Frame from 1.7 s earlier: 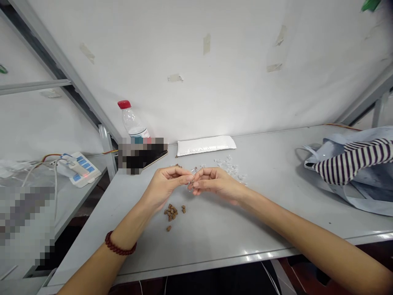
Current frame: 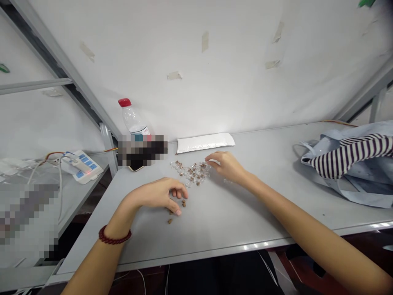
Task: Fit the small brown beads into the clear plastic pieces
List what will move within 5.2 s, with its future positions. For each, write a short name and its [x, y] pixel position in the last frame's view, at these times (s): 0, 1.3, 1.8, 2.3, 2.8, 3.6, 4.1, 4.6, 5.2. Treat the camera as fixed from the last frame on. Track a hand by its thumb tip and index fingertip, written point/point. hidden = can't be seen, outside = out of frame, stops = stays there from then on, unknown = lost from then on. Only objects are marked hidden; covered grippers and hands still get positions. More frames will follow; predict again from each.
tiny clear vial: hidden [200, 167] [193, 173] [197, 174] hidden hidden hidden hidden hidden
small brown cork bead: hidden hidden hidden hidden hidden [186, 191] [191, 176] [193, 178] [194, 179]
tiny clear vial: hidden hidden hidden hidden hidden [216, 156] [210, 158] [196, 176] [197, 179]
left hand: [180, 213]/[186, 201] [195, 177]/[191, 180] [195, 178]/[191, 184] [197, 175]/[200, 178] [192, 178]/[193, 181] [188, 193]/[185, 195] [195, 178]/[191, 176] [197, 181]/[192, 179] [198, 181]/[197, 188]
right hand: [210, 162]/[204, 164] [206, 168]/[199, 170] [201, 176]/[192, 181] [205, 173]/[193, 175] [212, 163]/[208, 164] [220, 157]/[214, 157] [215, 160]/[209, 160] [199, 177]/[195, 177] [199, 178]/[194, 185]

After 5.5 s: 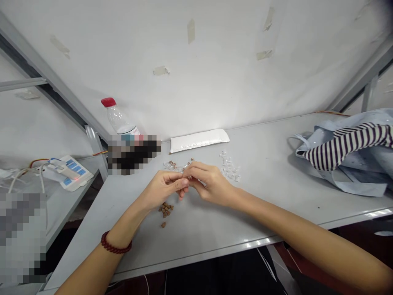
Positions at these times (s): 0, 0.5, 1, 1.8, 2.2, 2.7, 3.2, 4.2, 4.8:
small brown cork bead: hidden hidden [176, 203] [178, 170] [185, 173] [185, 176] hidden hidden hidden
tiny clear vial: hidden hidden [218, 154] [185, 175] [187, 177] [187, 177] hidden hidden hidden
small brown cork bead: hidden hidden hidden hidden hidden hidden hidden [172, 202] [179, 173]
left hand: [189, 179]/[187, 190] [172, 210]/[174, 200] [177, 207]/[176, 207] [179, 169]/[184, 167] [186, 174]/[187, 174] [192, 178]/[193, 174] [190, 178]/[189, 173] [172, 205]/[172, 207] [181, 175]/[182, 177]
right hand: [190, 178]/[185, 185] [210, 158]/[206, 161] [221, 155]/[217, 156] [191, 177]/[185, 181] [184, 182]/[182, 186] [185, 179]/[184, 183] [203, 161]/[198, 163] [217, 160]/[213, 157] [218, 156]/[214, 159]

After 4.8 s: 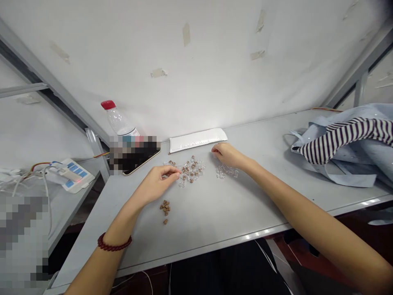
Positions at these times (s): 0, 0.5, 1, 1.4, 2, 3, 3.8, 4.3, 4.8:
small brown cork bead: [179, 172] [182, 172] [187, 168] [184, 167] [186, 169] hidden hidden hidden hidden
tiny clear vial: [213, 151] [207, 154] [190, 170] [188, 170] [189, 172] hidden hidden hidden hidden
small brown cork bead: hidden hidden hidden hidden hidden hidden [168, 200] [182, 174] [186, 173]
tiny clear vial: hidden hidden hidden hidden hidden hidden [203, 163] [190, 173] [188, 176]
left hand: [181, 173]/[182, 176] [183, 174]/[184, 173] [187, 171]/[190, 168] [185, 169]/[187, 166] [190, 175]/[192, 162] [178, 181]/[178, 182] [168, 200]/[168, 205] [182, 176]/[182, 179] [183, 174]/[188, 176]
right hand: [217, 154]/[213, 158] [209, 156]/[207, 155] [191, 175]/[189, 176] [191, 172]/[189, 172] [187, 171]/[189, 174] [230, 158]/[227, 155] [206, 163]/[204, 164] [193, 176]/[191, 175] [187, 180]/[185, 183]

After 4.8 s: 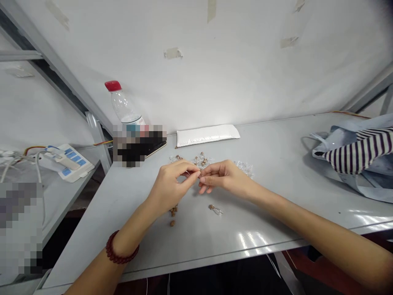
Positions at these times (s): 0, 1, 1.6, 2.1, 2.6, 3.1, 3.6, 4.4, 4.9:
tiny clear vial with cork: [215, 210] [215, 210] [215, 210] [215, 210] [215, 210] [215, 210] [170, 218] hidden hidden
left hand: [196, 173]/[201, 176] [201, 176]/[200, 183] [201, 172]/[201, 172] [200, 175]/[200, 175] [205, 178]/[201, 180] [190, 194]/[178, 204] [177, 221]/[166, 228] [172, 221]/[164, 231] [186, 190]/[180, 197]
right hand: [200, 180]/[197, 183] [206, 180]/[199, 186] [206, 180]/[198, 185] [205, 179]/[198, 182] [205, 181]/[202, 188] [207, 176]/[194, 171] [203, 176]/[195, 170] [202, 183]/[199, 174] [208, 166]/[205, 160]

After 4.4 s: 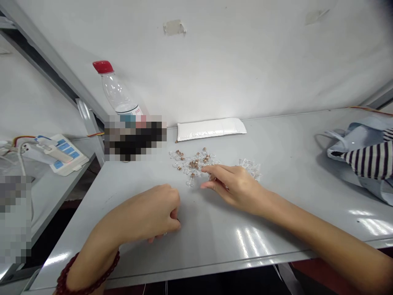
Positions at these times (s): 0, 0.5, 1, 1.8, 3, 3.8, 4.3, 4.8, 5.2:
small brown cork bead: hidden hidden hidden hidden [175, 205] [177, 197] [192, 174] [206, 179] [207, 183]
tiny clear vial: hidden hidden hidden hidden [235, 156] [234, 154] [221, 156] [210, 175] [210, 183]
left hand: [170, 224]/[161, 236] [187, 190]/[180, 197] [187, 162]/[185, 167] [172, 209]/[173, 196] [177, 209]/[174, 205] [179, 199]/[176, 202] [196, 175]/[193, 174] [211, 182]/[201, 180] [213, 184]/[203, 187]
right hand: [205, 184]/[202, 173] [212, 164]/[209, 157] [224, 152]/[217, 148] [232, 150]/[224, 149] [242, 158]/[233, 157] [238, 156]/[234, 159] [225, 158]/[221, 157] [217, 180]/[208, 177] [215, 185]/[204, 187]

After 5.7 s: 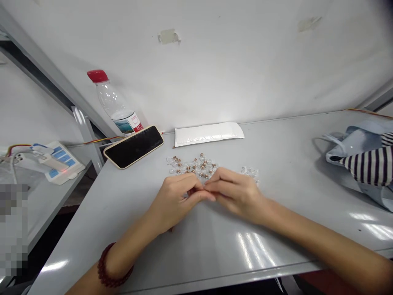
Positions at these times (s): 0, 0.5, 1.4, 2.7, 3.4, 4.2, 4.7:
small brown cork bead: hidden hidden [179, 201] [196, 178] [200, 181] [194, 176] hidden
tiny clear vial: hidden hidden [228, 173] [202, 187] [203, 183] [195, 182] hidden
left hand: [215, 192]/[204, 200] [178, 175]/[171, 183] [178, 205]/[175, 209] [196, 177]/[196, 178] [200, 187]/[202, 175] [192, 187]/[194, 179] [187, 173]/[190, 167]
right hand: [211, 190]/[206, 195] [224, 159]/[221, 159] [232, 174]/[228, 176] [204, 195]/[208, 189] [203, 188]/[207, 186] [217, 169]/[216, 169] [226, 173]/[226, 174]

